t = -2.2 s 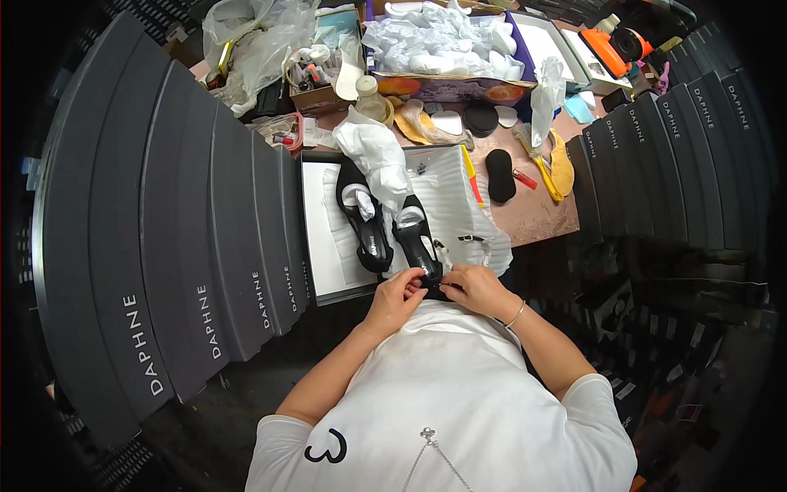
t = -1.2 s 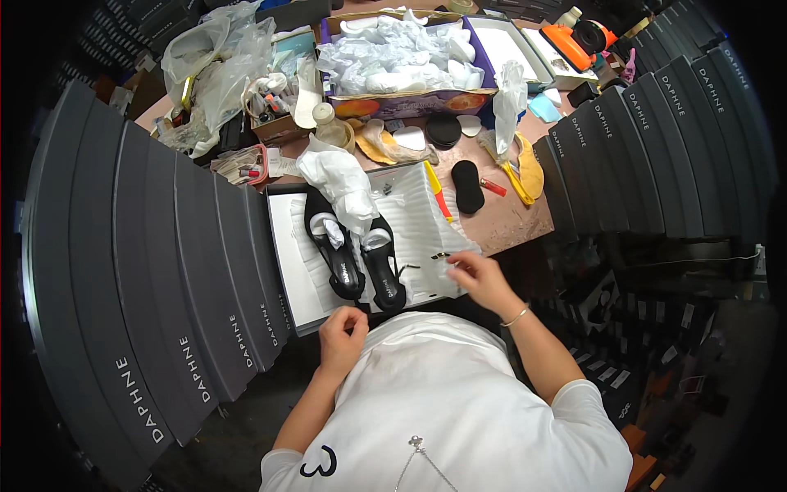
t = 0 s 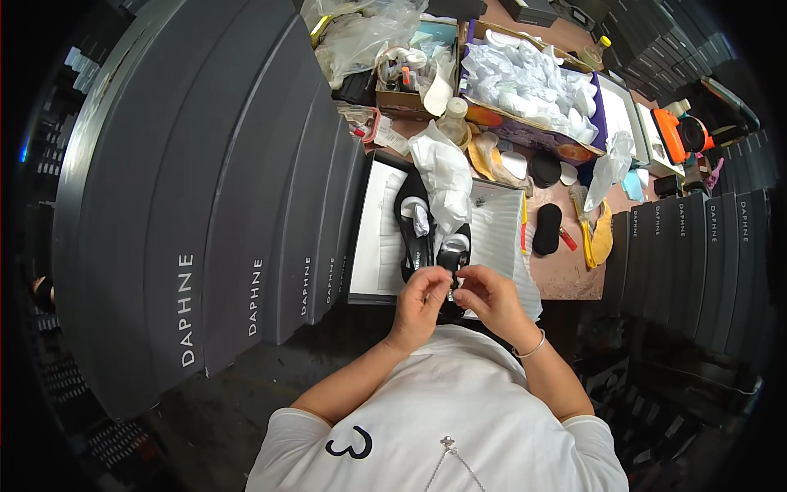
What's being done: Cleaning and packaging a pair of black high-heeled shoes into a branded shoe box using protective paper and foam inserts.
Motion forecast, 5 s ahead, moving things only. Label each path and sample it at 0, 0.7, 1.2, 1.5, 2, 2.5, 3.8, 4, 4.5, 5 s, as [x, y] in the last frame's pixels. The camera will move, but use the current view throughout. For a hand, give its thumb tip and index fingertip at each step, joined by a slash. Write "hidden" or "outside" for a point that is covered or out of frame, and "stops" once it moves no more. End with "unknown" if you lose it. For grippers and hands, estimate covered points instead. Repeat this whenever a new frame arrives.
black high-heeled shoe: [414, 226] [414, 226] [414, 226] [414, 226] [416, 225] [418, 228] [411, 239] [421, 244] [406, 229] [405, 237]
black high-heeled shoe: [454, 252] [454, 252] [454, 252] [454, 252] [454, 252] [454, 252] [454, 252] [454, 252] [454, 252] [468, 266]
thin black strap with buckle: [453, 280] [410, 284] [367, 263] [367, 263] [367, 263] hidden hidden hidden hidden hidden
left hand: [444, 281]/[448, 274] [402, 285]/[400, 279] [412, 286]/[411, 281] [416, 290]/[416, 281] [415, 292]/[417, 256] [424, 286]/[429, 262] [417, 260]/[414, 235] [425, 269]/[423, 244] [402, 243]/[404, 231] [392, 232]/[413, 240]
right hand: [458, 292]/[456, 273] [428, 287]/[424, 272] [425, 284]/[422, 271] [430, 285]/[429, 262] [431, 291]/[429, 260] [452, 279]/[448, 256] [416, 230]/[417, 216] [422, 228]/[427, 204] [477, 254]/[482, 227] [446, 324]/[455, 286]

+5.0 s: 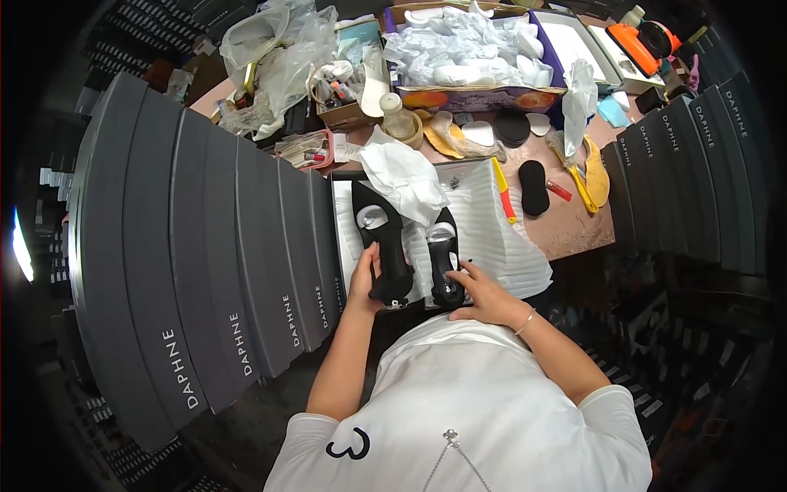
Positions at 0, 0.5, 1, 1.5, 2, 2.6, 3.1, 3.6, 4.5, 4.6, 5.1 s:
black high-heeled shoe: [382, 246] [386, 243] [391, 222] [482, 202] stops
black high-heeled shoe: [445, 258] [447, 254] [473, 239] [474, 259] [478, 257] [470, 262] [438, 239] [429, 253] [414, 240] [410, 247] [437, 227]
left hand: [376, 243]/[398, 244] [368, 236]/[399, 236] [362, 219]/[393, 215] [463, 245]/[450, 248] [401, 220]/[414, 224] [471, 279]/[482, 235] [462, 275]/[457, 221] [412, 228]/[415, 208] [436, 256]/[430, 223] [427, 254]/[429, 236] [460, 230]/[459, 234]
right hand: [452, 316]/[453, 275] [453, 298]/[462, 277] [492, 197]/[494, 222] [460, 268]/[486, 252] [471, 291]/[482, 254] [486, 266]/[477, 246] [475, 234]/[472, 217] [476, 239]/[469, 238] [457, 299]/[456, 252] [460, 291]/[456, 255] [521, 188]/[527, 168]

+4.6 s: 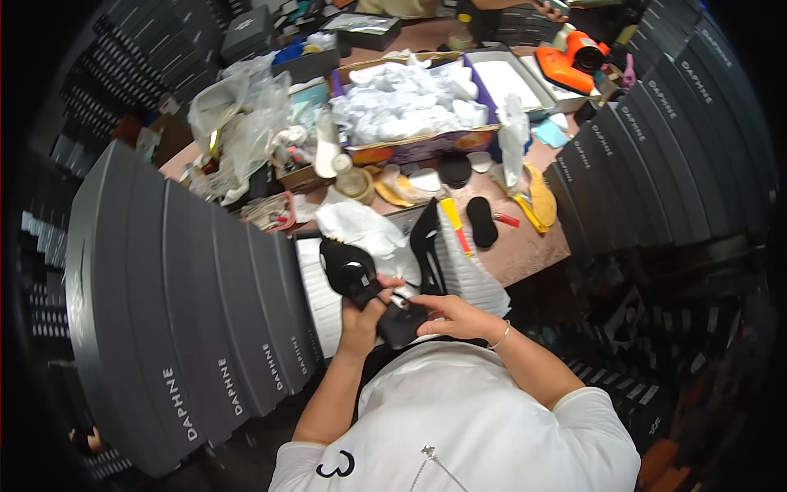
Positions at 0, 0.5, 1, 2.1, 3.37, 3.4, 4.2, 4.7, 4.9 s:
black high-heeled shoe: [427, 248] [427, 248] [427, 248] [427, 248] [429, 250] [428, 250] [404, 273] [459, 291] [436, 284]
black high-heeled shoe: [371, 293] [395, 269] [403, 264] [351, 280] [360, 277] stops
black oval sponge: [482, 221] [474, 204] [432, 158] [347, 297] [486, 277] [487, 277] [478, 253] [433, 295] [400, 336]
left hand: [385, 296]/[385, 280] [413, 271]/[413, 275] [426, 270]/[422, 263] [335, 267]/[357, 266] [444, 316]/[444, 301] [441, 319]/[441, 304] [363, 262]/[366, 247] [385, 305]/[419, 305] [410, 334]/[424, 316]
right hand: [422, 326]/[415, 295] [471, 225]/[474, 205] [448, 194]/[435, 179] [377, 316]/[359, 301] [486, 288]/[485, 271] [487, 287]/[486, 270] [482, 248]/[478, 236] [436, 309]/[430, 283] [412, 348]/[395, 322]

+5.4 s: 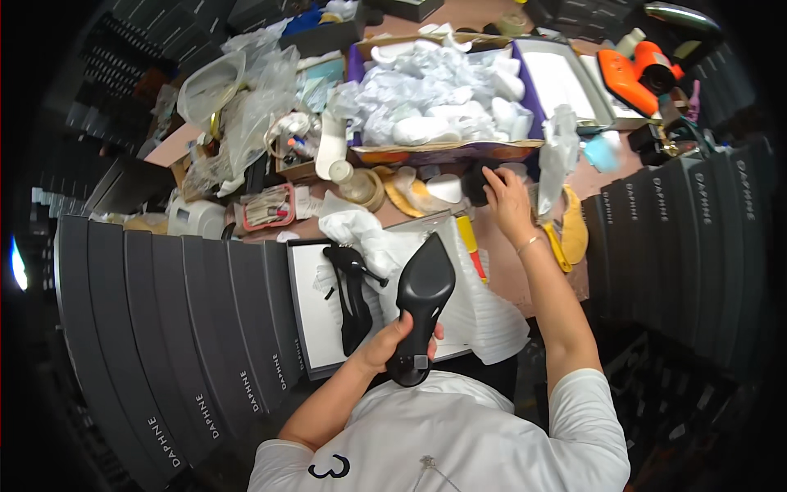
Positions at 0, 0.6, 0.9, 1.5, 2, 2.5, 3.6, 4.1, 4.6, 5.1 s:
black high-heeled shoe: [421, 307] [408, 310] [392, 331] [420, 358] [430, 345] [448, 313] [430, 391] [430, 428] [479, 415] [508, 443]
black oval sponge: [477, 184] [411, 351] [421, 354] [432, 342] [481, 260] [491, 234] stops
yellow-handled brush: [556, 248] [556, 248] [556, 248] [556, 248] [556, 248] [546, 224] [475, 364] [484, 412] [491, 400] [498, 394]
left hand: [407, 318]/[437, 324] [394, 283]/[428, 296] [374, 292]/[416, 303] [418, 390]/[425, 374] [422, 381]/[425, 368] [427, 355]/[441, 335] [421, 396]/[427, 390] [414, 415]/[426, 403] [459, 402]/[461, 396] [484, 417]/[483, 409]
right hand: [488, 194]/[486, 178] [435, 370]/[418, 361] [449, 371]/[441, 362] [462, 322]/[460, 312] [475, 286]/[477, 273] [537, 233]/[548, 225] [512, 360]/[508, 337] [510, 419]/[516, 394] [506, 408]/[507, 378] [519, 398]/[515, 372]

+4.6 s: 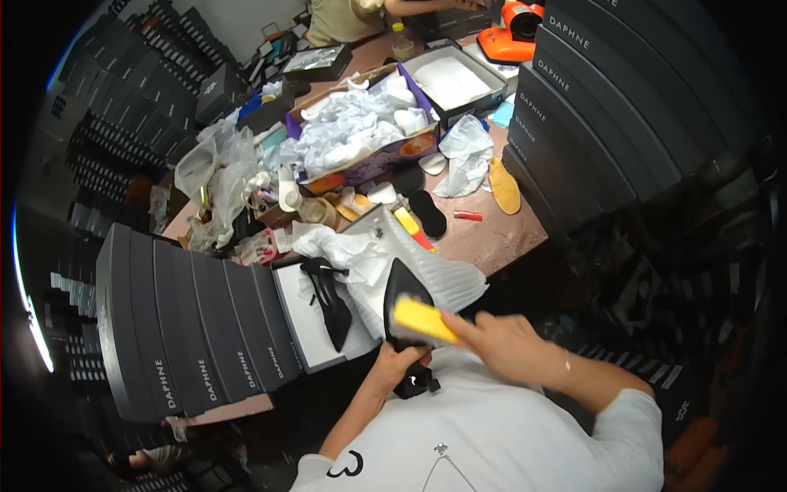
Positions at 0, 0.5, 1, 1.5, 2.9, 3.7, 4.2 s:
black high-heeled shoe: [408, 326] [427, 349] [412, 314] [376, 292] [377, 295] [399, 310] [454, 250]
yellow-handled brush: [429, 321] [426, 309] [457, 198] stops
thin white shoe bag: [344, 251] [344, 251] [344, 251] [344, 251] [344, 251] [344, 251] [303, 258]
left hand: [424, 350]/[426, 345] [451, 357]/[450, 350] [432, 334]/[436, 322] [329, 275]/[361, 269] [367, 315]/[401, 279] [392, 317]/[400, 308] [274, 264]/[277, 259]
right hand: [459, 334]/[442, 301] [461, 315]/[439, 287] [470, 211]/[464, 192] [447, 317]/[427, 279] [463, 382]/[440, 314] [453, 364]/[429, 335] [526, 240]/[488, 252]

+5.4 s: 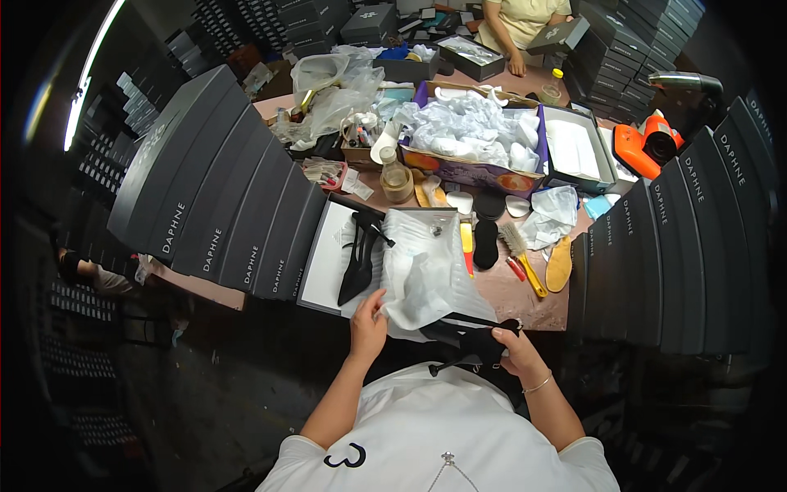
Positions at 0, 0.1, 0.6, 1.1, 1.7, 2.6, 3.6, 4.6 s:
black high-heeled shoe: [470, 343] [470, 341] [486, 311] [480, 282] [469, 279] [505, 298] [539, 259] [539, 259]
black high-heeled shoe: [360, 256] [360, 256] [360, 256] [360, 256] [360, 256] [360, 256] [360, 256] [373, 267]
thin white shoe bag: [421, 292] [421, 292] [457, 271] [482, 267] [470, 278] [508, 299] [539, 259] [539, 259]
thin white shoe bag: hidden hidden hidden hidden hidden [466, 328] [427, 230] [335, 343]
left hand: [384, 313]/[386, 296] [395, 302]/[400, 283] [438, 328]/[448, 319] [462, 345]/[473, 332] [424, 288]/[432, 297] [497, 296]/[523, 260] [399, 240]/[378, 244] [353, 334]/[359, 334]
right hand: [495, 329]/[482, 333] [498, 328]/[484, 332] [496, 296]/[482, 285] [476, 300]/[480, 282] [513, 283]/[519, 258] [502, 331]/[526, 280] [466, 249]/[491, 184] [363, 232]/[363, 207]

